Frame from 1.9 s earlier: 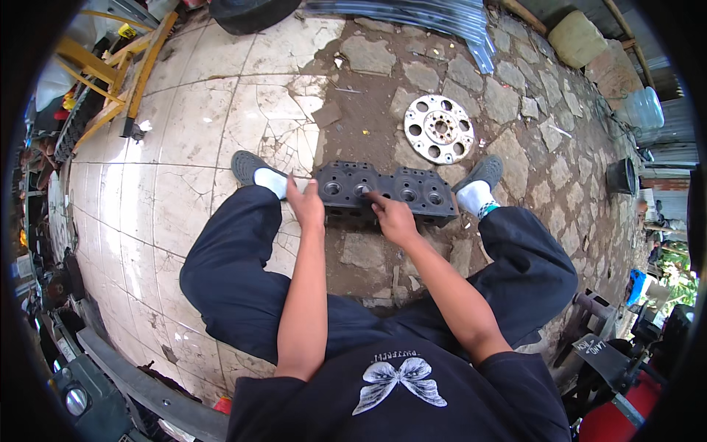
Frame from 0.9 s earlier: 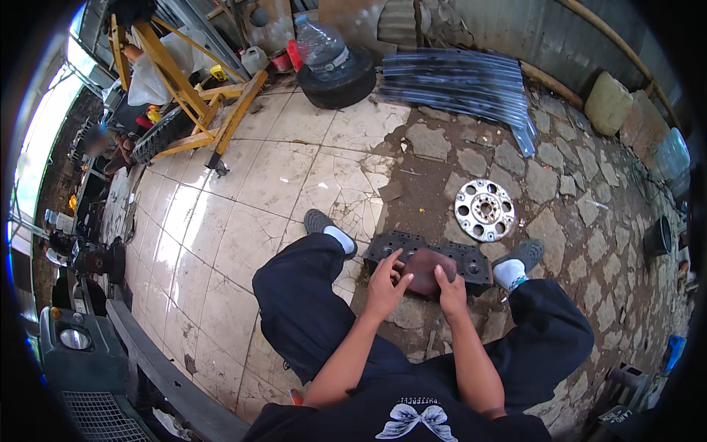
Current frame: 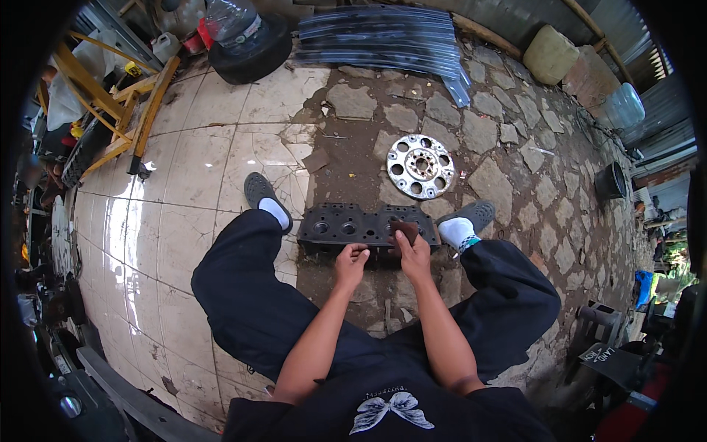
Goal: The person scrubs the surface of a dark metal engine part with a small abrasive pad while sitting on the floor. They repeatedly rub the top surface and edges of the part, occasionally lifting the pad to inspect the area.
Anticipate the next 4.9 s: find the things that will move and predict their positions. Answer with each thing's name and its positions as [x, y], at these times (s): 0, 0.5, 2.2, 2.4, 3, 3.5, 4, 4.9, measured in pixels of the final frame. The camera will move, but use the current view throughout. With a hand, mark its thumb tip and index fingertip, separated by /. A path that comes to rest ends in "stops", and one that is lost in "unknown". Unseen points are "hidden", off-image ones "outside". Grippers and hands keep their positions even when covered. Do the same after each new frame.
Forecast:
reddish-brown abrasive pad: [404, 231] [445, 233] [449, 237] [450, 239] [449, 229] [451, 231] [451, 234] [453, 242]
left hand: [366, 251]/[363, 245] [387, 258]/[384, 244] [401, 260]/[390, 243] [400, 260]/[390, 241] [404, 256]/[392, 237] [404, 257]/[397, 232] unknown
right hand: [396, 228]/[392, 231] [441, 238]/[442, 231] [435, 234]/[449, 245] [435, 236]/[449, 246] [437, 226]/[448, 236] [437, 226]/[448, 234] [435, 233]/[449, 240] [436, 241]/[450, 245]

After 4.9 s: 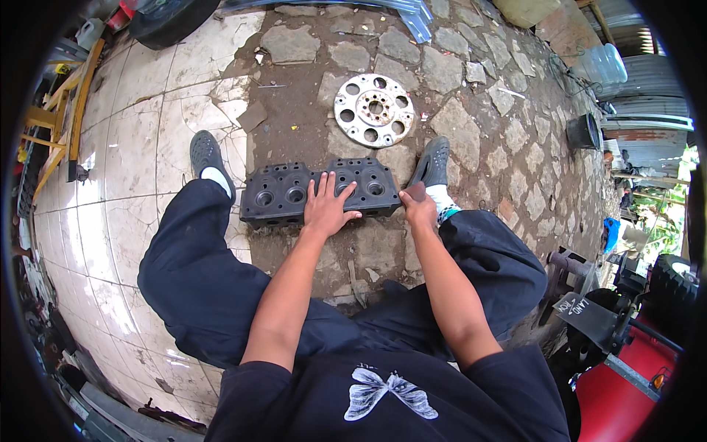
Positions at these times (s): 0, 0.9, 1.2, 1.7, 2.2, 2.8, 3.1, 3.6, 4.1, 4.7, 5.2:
reddish-brown abrasive pad: [416, 192] [416, 193] [416, 183] [415, 182] [415, 181] [409, 179] [409, 175] [410, 179] [408, 186] [411, 185] [406, 180]
right hand: [398, 193]/[414, 195] [400, 192]/[415, 194] [402, 181]/[418, 186] [399, 180]/[410, 184] [399, 180]/[409, 185] [393, 183]/[406, 186] [394, 175]/[407, 180] [394, 178]/[405, 184] stops

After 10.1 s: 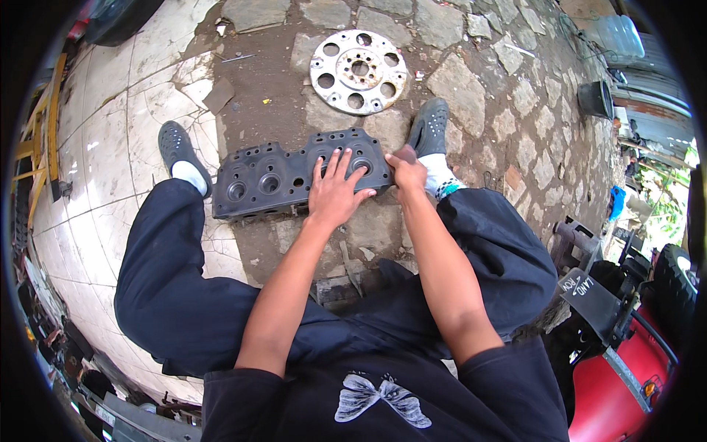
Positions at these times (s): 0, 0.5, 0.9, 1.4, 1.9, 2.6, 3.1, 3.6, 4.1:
right hand: [386, 159]/[394, 160] [384, 148]/[391, 150] [384, 149]/[394, 150] [388, 156]/[396, 156] [389, 164]/[399, 164] [389, 156]/[404, 157] [392, 162]/[408, 160] [391, 163]/[403, 164] [390, 163]/[403, 164]

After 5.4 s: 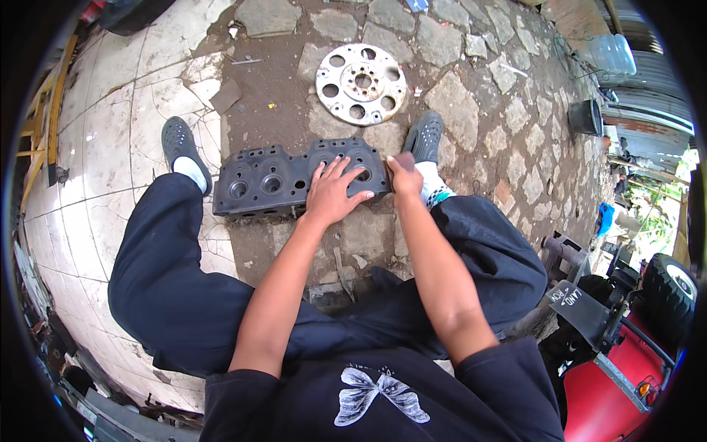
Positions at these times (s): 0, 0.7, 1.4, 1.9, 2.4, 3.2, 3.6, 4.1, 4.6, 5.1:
reddish-brown abrasive pad: [404, 161] [335, 232] [342, 262] [330, 249] [329, 239] [383, 214] [401, 181] [405, 180] [400, 177] [401, 172]
left hand: [370, 193]/[361, 172] [315, 245]/[311, 211] [316, 259]/[294, 230] [326, 250]/[321, 226] [319, 236]/[310, 216] [371, 239]/[358, 229] [325, 196]/[321, 198] [329, 174]/[319, 162] stops
right hand: [387, 159]/[395, 162] [339, 217]/[336, 204] [366, 252]/[359, 234] [339, 243]/[333, 229] [335, 227]/[344, 218] [371, 205]/[369, 201] [386, 176]/[390, 179] [389, 179]/[400, 182] [391, 175]/[409, 175] [388, 175]/[410, 172]

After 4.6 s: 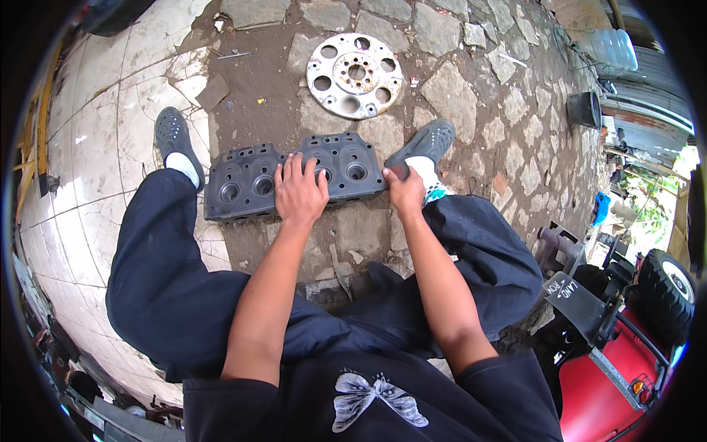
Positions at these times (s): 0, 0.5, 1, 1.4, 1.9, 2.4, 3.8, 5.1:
reddish-brown abrasive pad: [399, 172] [401, 167] [403, 180] [401, 176] [405, 181] [406, 173] [400, 161] [397, 158]
right hand: [390, 171]/[408, 170] [387, 170]/[409, 168] [389, 176]/[409, 175] [387, 172]/[407, 173] [387, 174]/[398, 179] [394, 173]/[401, 176] [382, 161]/[392, 165] [383, 157]/[390, 161]

